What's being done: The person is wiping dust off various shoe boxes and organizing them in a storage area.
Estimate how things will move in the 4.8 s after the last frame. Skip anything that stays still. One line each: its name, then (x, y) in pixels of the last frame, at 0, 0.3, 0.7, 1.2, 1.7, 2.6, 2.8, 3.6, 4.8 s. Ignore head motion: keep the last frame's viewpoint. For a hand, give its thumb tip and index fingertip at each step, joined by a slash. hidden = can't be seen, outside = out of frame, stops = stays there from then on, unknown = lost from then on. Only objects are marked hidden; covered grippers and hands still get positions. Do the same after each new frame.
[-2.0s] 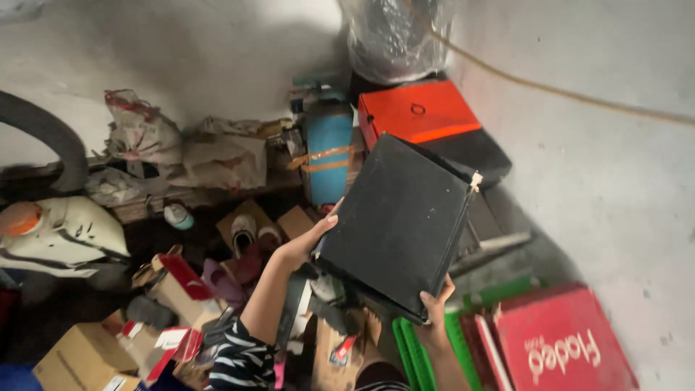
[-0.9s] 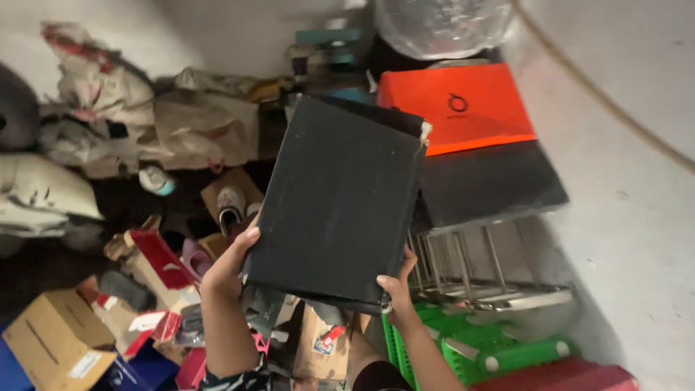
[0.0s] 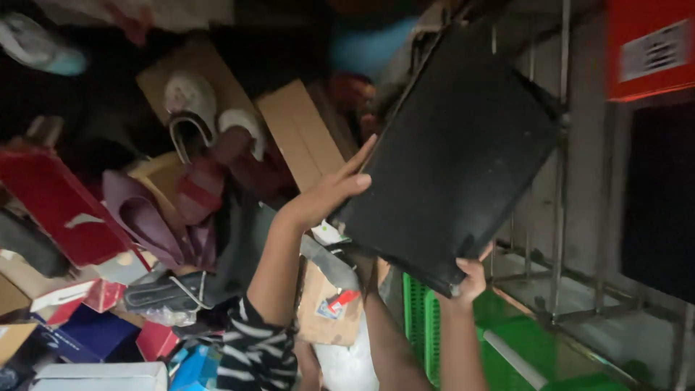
black shoe box with torn corner: (451, 157) (470, 208) (519, 180) (524, 105) (520, 57) (513, 59) (513, 59) hidden hidden
left hand: (369, 179)/(372, 139) (380, 240)/(387, 187) (461, 163)/(467, 121) (487, 135)/(441, 91) (542, 132)/(520, 68) (497, 158)/(473, 128) (421, 190)/(415, 173) (269, 286)/(274, 275) (224, 294)/(229, 287)
right hand: (463, 264)/(476, 233) (475, 319)/(471, 304) (512, 288)/(506, 272) (533, 193)/(535, 160) (556, 139)/(548, 116) (503, 164)/(490, 145) (426, 211)/(412, 190) (287, 268)/(288, 254) (241, 245)/(276, 229)

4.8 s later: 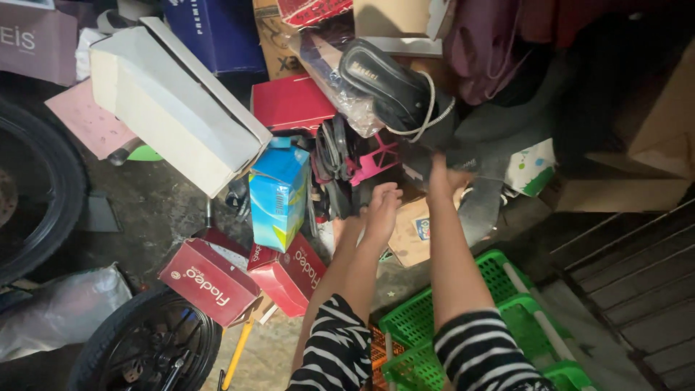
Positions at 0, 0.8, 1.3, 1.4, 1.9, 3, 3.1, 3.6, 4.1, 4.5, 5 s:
grey Joanne shoe box: (494, 141) (487, 193) (478, 199) (478, 206) (507, 295) outside outside outside outside outside outside
left hand: (392, 191)/(395, 185) (445, 230)/(436, 205) (457, 240)/(451, 228) (452, 232)/(447, 224) (529, 280)/(508, 235) unknown
right hand: (438, 156)/(479, 175) (481, 208)/(519, 199) (476, 197)/(526, 189) (486, 210)/(524, 195) (554, 310)/(519, 290) outside outside outside outside outside outside

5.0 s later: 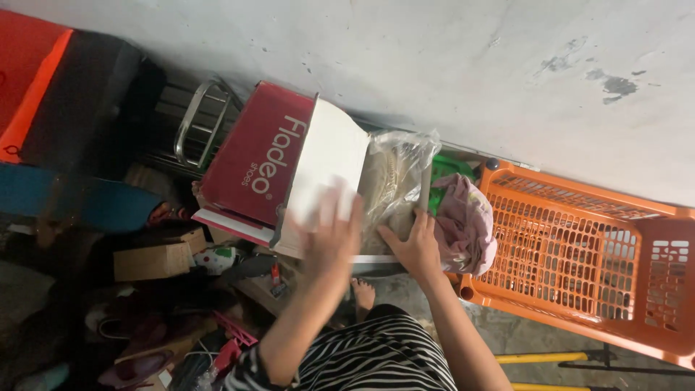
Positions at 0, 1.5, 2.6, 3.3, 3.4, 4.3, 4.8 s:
grey Joanne shoe box: (386, 201) (376, 200) (392, 187) (410, 173) (411, 174) (388, 179) (386, 188)
pink cloth: (465, 224) (465, 224) (465, 224) (465, 224) (465, 224) (465, 224) (449, 207)
left hand: (335, 225)/(345, 192) (392, 211)/(360, 193) (387, 263)/(377, 209) (425, 213)/(439, 198) (425, 212)/(438, 197) (393, 234)/(389, 209) (308, 190)/(285, 186)
right hand: (382, 230)/(419, 210) (418, 219)/(406, 209) (383, 261)/(423, 222) (413, 236)/(434, 224) (414, 234)/(422, 228) (422, 239)/(429, 231) (439, 230)/(452, 210)

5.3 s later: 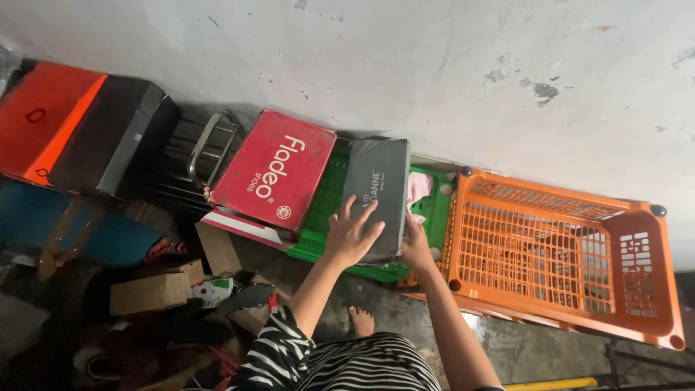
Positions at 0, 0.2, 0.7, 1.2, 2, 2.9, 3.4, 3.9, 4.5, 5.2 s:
grey Joanne shoe box: (376, 199) (374, 199) (374, 206) (382, 190) (375, 206) (366, 195) (375, 197) (384, 205) (380, 213) (389, 217)
pink cloth: (418, 193) (418, 193) (347, 142) (314, 199) (425, 195) (388, 215) (439, 233) (407, 243) (401, 251) (406, 254)
left hand: (384, 229)/(377, 204) (385, 239)/(353, 197) (386, 247)/(334, 208) (339, 230)/(327, 216) (354, 219)/(339, 223) (360, 246)/(345, 223) (337, 219)/(346, 207) (389, 265)/(399, 249) (391, 287)/(395, 260) (375, 309)/(392, 281)
right hand: (396, 232)/(403, 204) (422, 218)/(431, 186) (378, 172)/(367, 163) (366, 257)/(350, 243) (409, 238)/(406, 229) (422, 254)/(407, 238) (477, 253)/(486, 263) (418, 248)/(402, 227) (420, 251)/(405, 227) (420, 252)/(402, 233)

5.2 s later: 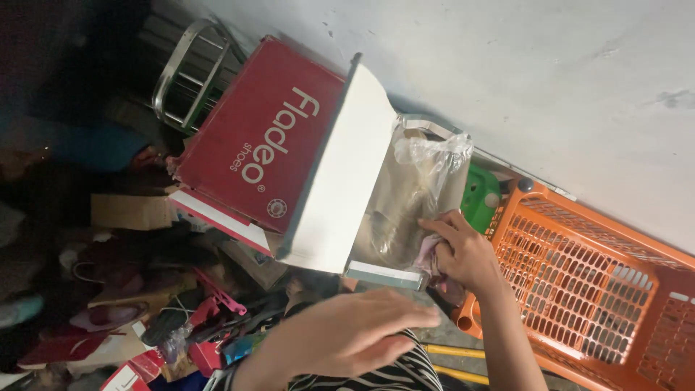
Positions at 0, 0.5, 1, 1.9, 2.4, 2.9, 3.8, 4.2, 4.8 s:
grey Joanne shoe box: (413, 204) (414, 204) (422, 202) (425, 201) (425, 212) (441, 209) (389, 203) (372, 185) (369, 197)
pink cloth: (437, 261) (447, 266) (454, 270) (497, 192) (395, 152) (396, 169) (432, 253) (388, 282) (455, 258)
left hand: (401, 339)/(425, 306) (333, 243)/(334, 219) (277, 244)/(327, 196) (430, 261)/(405, 210) (436, 275)/(393, 229) (433, 266)/(378, 229) (350, 248)/(336, 209) (337, 236)/(351, 217) (325, 224)/(356, 219)
right hand: (443, 246)/(423, 220) (451, 240)/(430, 223) (460, 236)/(435, 219) (527, 241)/(542, 220) (420, 151)/(420, 144) (413, 171)/(419, 163) (411, 263)/(406, 262) (379, 242)/(369, 246) (478, 243)/(470, 236)

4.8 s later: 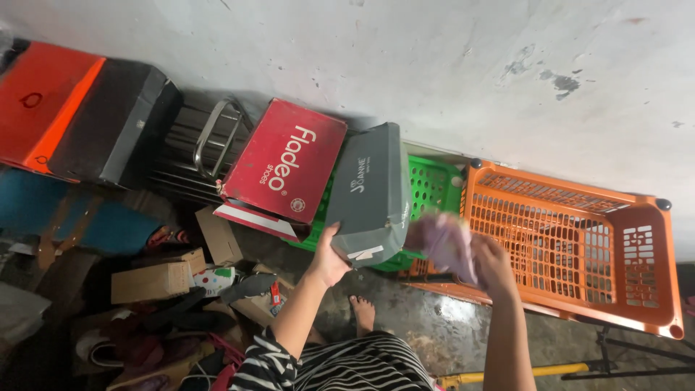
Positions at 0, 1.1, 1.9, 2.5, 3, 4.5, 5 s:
grey Joanne shoe box: (369, 193) (383, 208) (377, 202) (371, 201) (371, 201) (353, 197) (350, 191)
pink cloth: (445, 244) (440, 224) stops
left hand: (336, 222)/(362, 220) (352, 226)/(375, 235) (333, 223)/(373, 233) (349, 255)/(357, 260) (331, 215)/(361, 232) (357, 252)/(383, 236) (360, 249)/(379, 237)
right hand: (470, 241)/(465, 237) (420, 225)/(405, 221) (407, 224)/(412, 200) (377, 240)/(394, 205) (402, 225)/(409, 212) (414, 196)/(404, 187) (383, 162)/(395, 144)

